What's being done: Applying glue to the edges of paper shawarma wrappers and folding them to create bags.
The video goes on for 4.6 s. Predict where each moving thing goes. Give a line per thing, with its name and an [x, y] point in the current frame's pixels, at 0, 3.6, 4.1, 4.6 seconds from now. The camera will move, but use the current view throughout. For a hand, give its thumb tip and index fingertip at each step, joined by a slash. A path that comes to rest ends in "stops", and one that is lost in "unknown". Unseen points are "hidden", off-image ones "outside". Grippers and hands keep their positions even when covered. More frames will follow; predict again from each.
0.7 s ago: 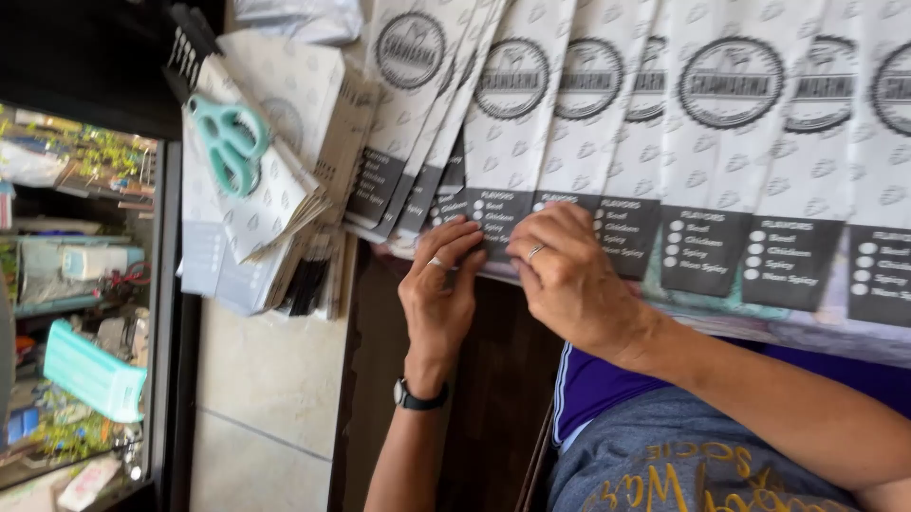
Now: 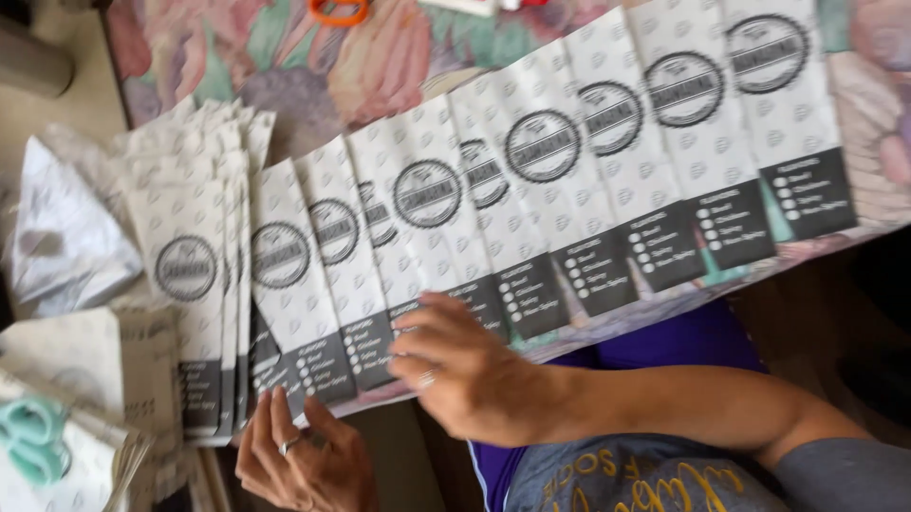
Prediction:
white glue bottle with red cap: [477, 4] hidden hidden outside
left hand: [304, 395]/[279, 394] [788, 232]/[811, 206] [787, 237]/[812, 209] [741, 258]/[728, 252]

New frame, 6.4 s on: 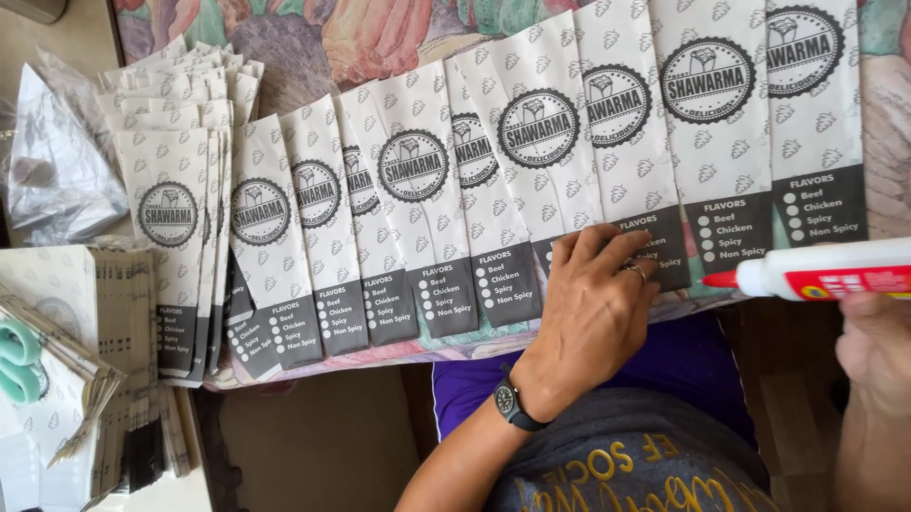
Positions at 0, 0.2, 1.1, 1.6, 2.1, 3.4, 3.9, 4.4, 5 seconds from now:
white glue bottle with red cap: [840, 272] [810, 276] [780, 277] [801, 275] [662, 287] [759, 268] [619, 295] [659, 290] [665, 285]
left hand: [653, 283]/[650, 275] [649, 302]/[649, 274] [624, 290]/[649, 274] [586, 281]/[593, 280] [566, 315]/[579, 282] [553, 300]/[587, 273] [506, 334]/[507, 302] [507, 318]/[509, 305] [483, 313]/[509, 300]
right hand: [860, 293]/[890, 252] [809, 294]/[834, 260] [770, 294]/[792, 271] [824, 294]/[844, 245] [649, 306]/[687, 271] [787, 286]/[803, 244] [608, 312]/[640, 275] [646, 309]/[652, 289] [654, 303]/[666, 286]

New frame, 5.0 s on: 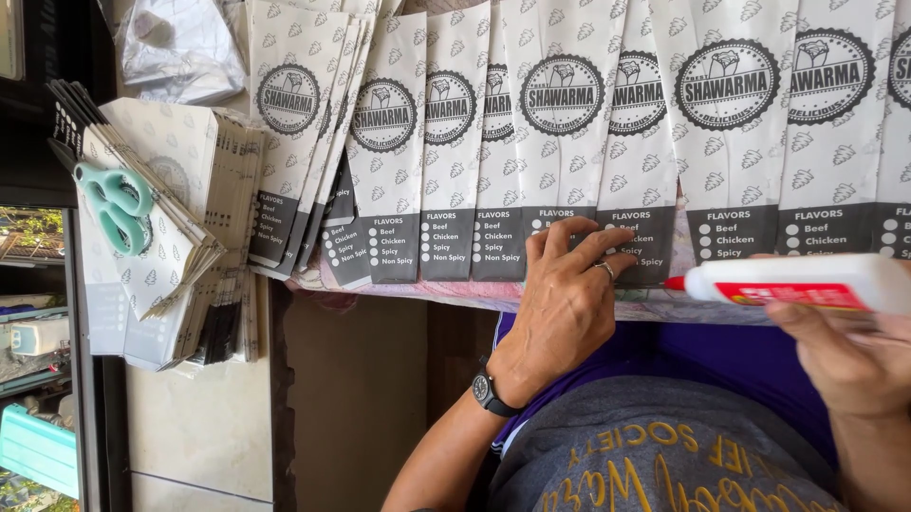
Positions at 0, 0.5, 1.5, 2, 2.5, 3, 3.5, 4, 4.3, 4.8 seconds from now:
white glue bottle with red cap: [797, 284] [725, 268] [663, 266] [747, 261] [620, 256] [606, 253] [569, 256] [652, 243] [543, 244] [528, 242]
left hand: [597, 269]/[629, 261] [558, 275]/[565, 258] [542, 269]/[569, 259] [532, 272]/[568, 257] [494, 278]/[497, 258] [499, 281]/[497, 258] [481, 269]/[498, 257] [460, 255]/[462, 239] [451, 275]/[450, 248] [451, 275]/[449, 248]
right hand: [777, 300]/[798, 286] [714, 296]/[772, 245] [650, 281]/[683, 265] [747, 282]/[768, 238] [610, 278]/[637, 253] [599, 273]/[634, 284] [562, 281]/[587, 246] [641, 269]/[674, 214] [540, 272]/[567, 230] [527, 271]/[543, 227]

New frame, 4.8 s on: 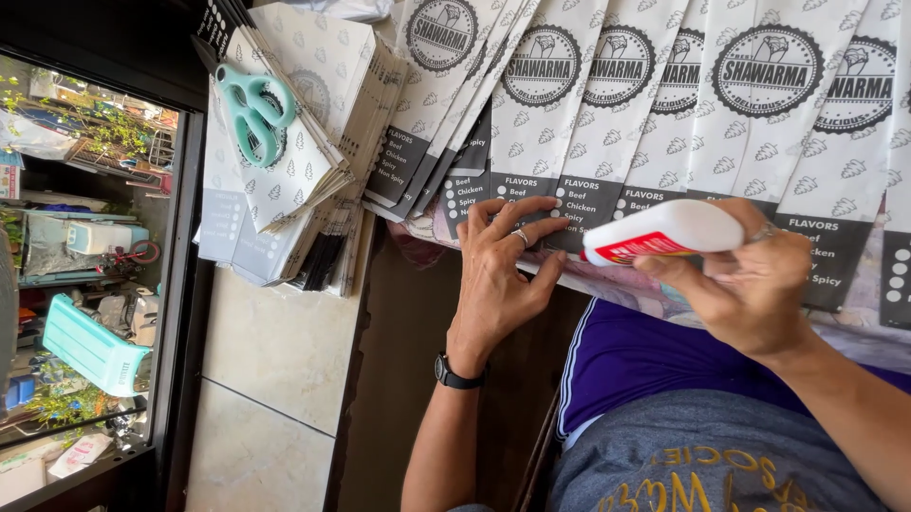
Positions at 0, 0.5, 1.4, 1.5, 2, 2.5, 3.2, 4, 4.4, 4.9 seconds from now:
white glue bottle with red cap: [660, 233] [622, 234] [595, 222] [573, 225] [582, 224] [533, 221] [907, 240] outside stops
left hand: [561, 253]/[567, 224] [541, 237]/[566, 225] [500, 242]/[498, 223] [499, 250]/[498, 222] [504, 247]/[498, 225] [485, 245]/[500, 221] [484, 257]/[500, 241] outside outside outside
right hand: [644, 265]/[674, 221] [606, 261]/[640, 218] [593, 248]/[621, 199] [574, 251]/[598, 211] [589, 254]/[608, 213] [537, 246]/[564, 199] outside outside outside outside

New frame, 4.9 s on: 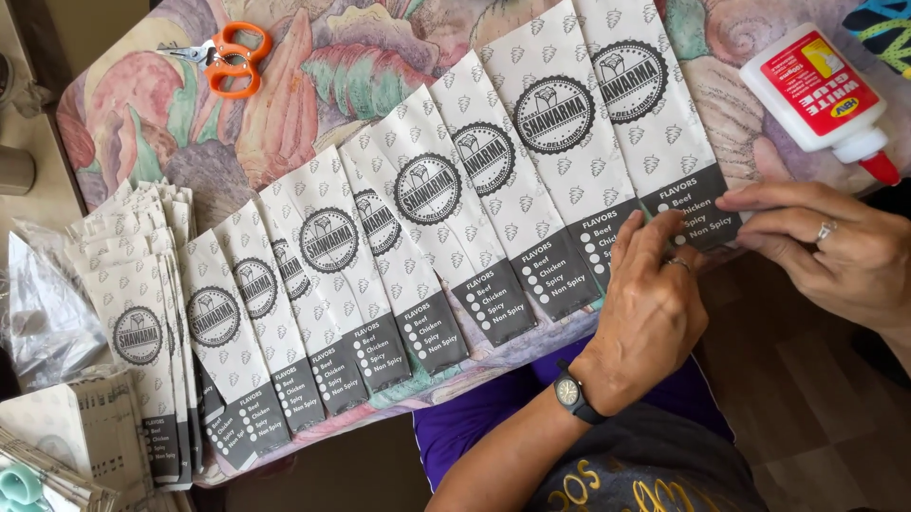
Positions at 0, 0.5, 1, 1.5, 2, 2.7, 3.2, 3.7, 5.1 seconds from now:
printed paper shawarma wrapper: [651, 117] [646, 115] [641, 119] [643, 119] [648, 122] [673, 114] stops
left hand: [685, 266]/[688, 265] [671, 259]/[678, 246] [687, 248]/[677, 234] [659, 259]/[681, 237] [655, 269]/[684, 228] [615, 297]/[619, 276] [612, 296]/[615, 291] [612, 283]/[606, 286] [611, 278]/[607, 267]
right hand: [734, 231]/[733, 227] [706, 233]/[738, 203] [716, 225]/[730, 203] [727, 220]/[734, 204] [766, 209]/[744, 208] [657, 291]/[647, 265] [670, 277]/[659, 271] [645, 268]/[657, 250] [659, 259]/[653, 244]

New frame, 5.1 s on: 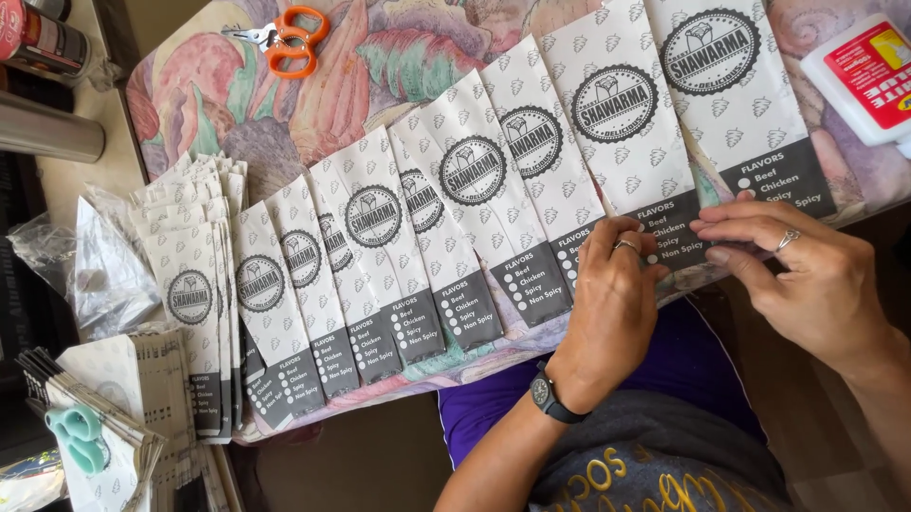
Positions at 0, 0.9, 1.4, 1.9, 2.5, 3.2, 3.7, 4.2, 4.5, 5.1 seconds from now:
printed paper shawarma wrapper: [631, 138] [653, 124] stops
printed paper shawarma wrapper: [551, 174] [551, 174] [562, 169] [564, 168] [564, 169] [563, 170] [562, 170] [572, 163] stops
printed paper shawarma wrapper: [488, 201] [488, 201] [488, 201] [488, 201] [488, 201] [488, 201] [488, 201] [488, 201] [505, 198] [511, 198]
left hand: [654, 263]/[651, 252] [597, 313]/[590, 289] [607, 310]/[603, 301] [603, 291]/[596, 300] [606, 285]/[592, 272] [594, 282]/[593, 266] [584, 291]/[595, 276] [547, 329]/[539, 307] [545, 332]/[543, 318] [547, 317]/[545, 323]
right hand: [706, 244]/[701, 228] [715, 236]/[687, 226] [654, 294]/[644, 280] [641, 273]/[649, 275] [638, 265]/[633, 256] [634, 264]/[630, 256] [655, 258]/[631, 270] [612, 297]/[594, 290] [587, 320]/[574, 303] [586, 300]/[586, 300]

